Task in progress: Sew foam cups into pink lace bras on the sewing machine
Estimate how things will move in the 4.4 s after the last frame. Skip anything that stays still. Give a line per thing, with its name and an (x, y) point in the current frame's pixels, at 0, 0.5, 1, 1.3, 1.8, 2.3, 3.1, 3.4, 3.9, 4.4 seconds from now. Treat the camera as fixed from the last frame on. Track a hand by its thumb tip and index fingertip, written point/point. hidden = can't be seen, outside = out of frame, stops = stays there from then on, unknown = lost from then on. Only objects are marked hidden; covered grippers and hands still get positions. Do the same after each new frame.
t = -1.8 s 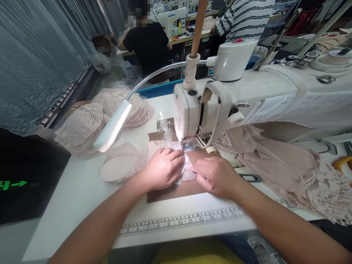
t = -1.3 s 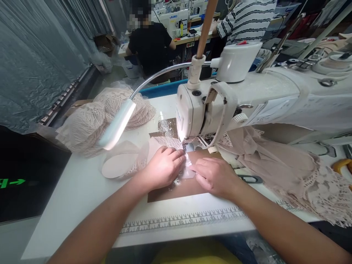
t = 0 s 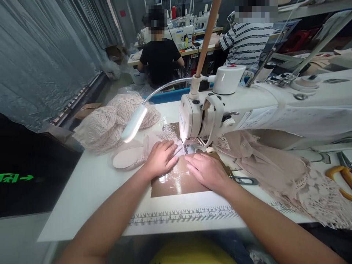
pink lace bra cup with foam pad: (162, 142) (168, 165) (182, 186) (183, 193) (180, 204) (179, 206) (179, 208) (184, 200) (184, 202) (186, 198)
black thread snips: (241, 180) (232, 183) (230, 175) (236, 179) (197, 176) (189, 176) (187, 177) (197, 171) (199, 174) (201, 165)
left hand: (178, 157)/(179, 147) (179, 180)/(184, 183) (177, 170)/(173, 150) (182, 170)/(181, 170) (182, 179)/(185, 178) (183, 181)/(182, 186) (179, 184)/(182, 181) (163, 177)/(170, 164) (165, 181)/(164, 183) (178, 181)/(174, 188)
right hand: (190, 164)/(185, 159) (236, 185)/(225, 175) (241, 183)/(228, 172) (235, 180)/(222, 168) (192, 177)/(183, 169) (185, 177)/(180, 176) (183, 178)/(180, 172) (191, 174)/(193, 177) (192, 179)/(193, 180) (196, 167)/(191, 164)

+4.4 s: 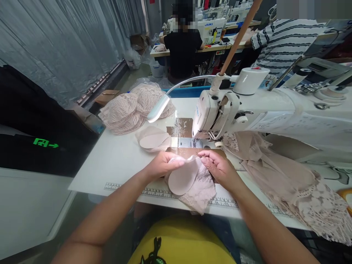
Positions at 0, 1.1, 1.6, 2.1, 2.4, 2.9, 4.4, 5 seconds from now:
pink lace bra cup with foam pad: (189, 180) (217, 197) (215, 200) stops
pink lace bra cup with foam pad: (153, 139) (168, 162) (167, 172) (171, 177) (170, 180) (172, 179) (166, 177) (169, 176)
black thread snips: (208, 157) (215, 184) (196, 161) (195, 161) (196, 159) (194, 159) (192, 160) (190, 160)
left hand: (185, 164)/(180, 171) (171, 149)/(170, 150) (175, 155)/(171, 155) (179, 164)/(185, 146) (188, 167)/(185, 165) (188, 165)/(184, 168) (178, 162)/(178, 161) (185, 163)/(182, 164)
right hand: (202, 158)/(198, 155) (224, 185)/(220, 190) (187, 165)/(184, 158) (186, 164)/(192, 167) (188, 162)/(190, 166) (193, 160)/(189, 157) (184, 163)/(185, 164) (186, 162)/(184, 160)

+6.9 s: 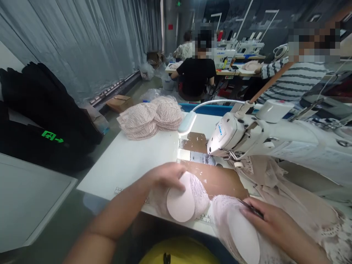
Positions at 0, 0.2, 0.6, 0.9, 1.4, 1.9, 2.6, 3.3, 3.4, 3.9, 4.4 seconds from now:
pink lace bra cup with foam pad: (238, 229) (235, 213) (159, 142) (161, 100) (169, 109) hidden hidden hidden hidden hidden hidden
pink lace bra cup with foam pad: (183, 200) (179, 201) (129, 122) (126, 107) (137, 112) hidden hidden hidden hidden hidden hidden
black thread snips: (252, 209) (249, 195) (175, 144) (167, 116) (216, 182) (278, 184) (291, 198) (248, 179) (256, 173) (225, 195) (204, 203)
pink lace bra cup with foam pad: hidden hidden hidden hidden hidden hidden (277, 202) (184, 228) (179, 224) (159, 212) (173, 216)
left hand: (185, 190)/(186, 180) (178, 188)/(178, 185) (134, 125)/(140, 121) (137, 108)/(141, 100) (148, 130)/(150, 120) (229, 203)/(233, 193) (290, 233)/(279, 233) (181, 203)/(181, 199) (176, 196)/(177, 193) (183, 195)/(184, 179) (193, 212)/(193, 193)
right hand: (241, 207)/(242, 205) (238, 193)/(234, 191) (172, 145)/(164, 137) (165, 115)/(161, 104) (221, 184)/(213, 181) (274, 181)/(276, 191) (297, 202)/(286, 199) (253, 185)/(246, 176) (258, 177)/(252, 172) (220, 194)/(209, 197) (193, 205)/(197, 214)

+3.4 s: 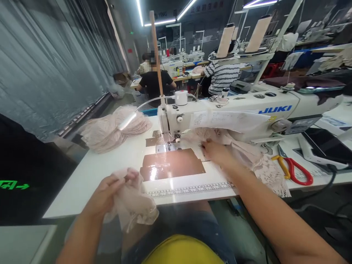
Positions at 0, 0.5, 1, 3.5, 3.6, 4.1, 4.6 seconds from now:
black thread snips: (204, 147) (176, 167) (155, 176) (205, 165) stops
pink lace bra cup with foam pad: (133, 199) (121, 199) (131, 197) (181, 169) (157, 210) (158, 219) (158, 226)
left hand: (126, 178)/(131, 177) (136, 177)/(142, 167) (146, 187)/(151, 175) (166, 235)/(173, 195) (166, 233)/(174, 201) (150, 246)/(162, 231) (155, 219)/(163, 195)
right hand: (202, 149)/(202, 147) (165, 167)/(165, 175) (139, 179)/(149, 187) (177, 212)/(173, 210) (168, 218)/(167, 222) (169, 217)/(172, 218) (160, 218)/(164, 227)

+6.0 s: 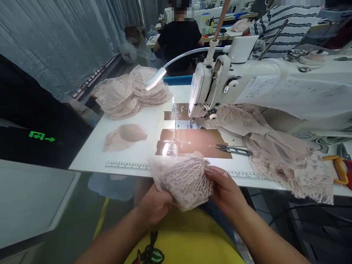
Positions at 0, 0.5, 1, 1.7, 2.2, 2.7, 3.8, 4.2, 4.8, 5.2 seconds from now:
pink lace bra cup with foam pad: (183, 180) (175, 200) (178, 181) (188, 173) (195, 165) (199, 153) (182, 123) (184, 129) (182, 121) (178, 120)
left hand: (182, 199)/(185, 180) (177, 203)/(179, 173) (179, 183)/(177, 182) (185, 178)/(182, 178) (187, 172)/(182, 178) (192, 166)/(188, 167) (196, 138)/(190, 144) (190, 133)/(193, 132) (187, 129)/(193, 127) (186, 128)/(192, 126)
right hand: (203, 169)/(201, 174) (185, 198)/(189, 205) (182, 180)/(189, 186) (188, 170)/(192, 176) (189, 168)/(189, 169) (195, 159)/(195, 167) (201, 137)/(196, 142) (201, 136)/(193, 137) (201, 135)/(192, 134) (200, 136)/(191, 133)

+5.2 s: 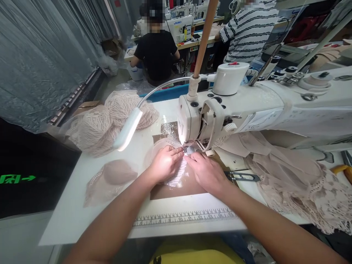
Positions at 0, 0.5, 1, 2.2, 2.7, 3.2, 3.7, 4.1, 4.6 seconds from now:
pink lace bra cup with foam pad: (168, 162) (168, 161) (150, 162) (133, 173) (119, 191) stops
pink lace bra cup with foam pad: (111, 180) (111, 180) (111, 180) (265, 195) (211, 205) (176, 212) (192, 213) (190, 208) (184, 210)
left hand: (180, 159)/(186, 153) (180, 159)/(184, 149) (169, 159)/(167, 148) (145, 184)/(144, 171) unknown
right hand: (198, 165)/(186, 160) (197, 164)/(186, 160) (195, 163)/(185, 157) (322, 226)/(285, 192) outside/(203, 252) (211, 263)/(209, 241) (226, 227)/(225, 209) (228, 229)/(232, 235) (228, 256)/(221, 250)

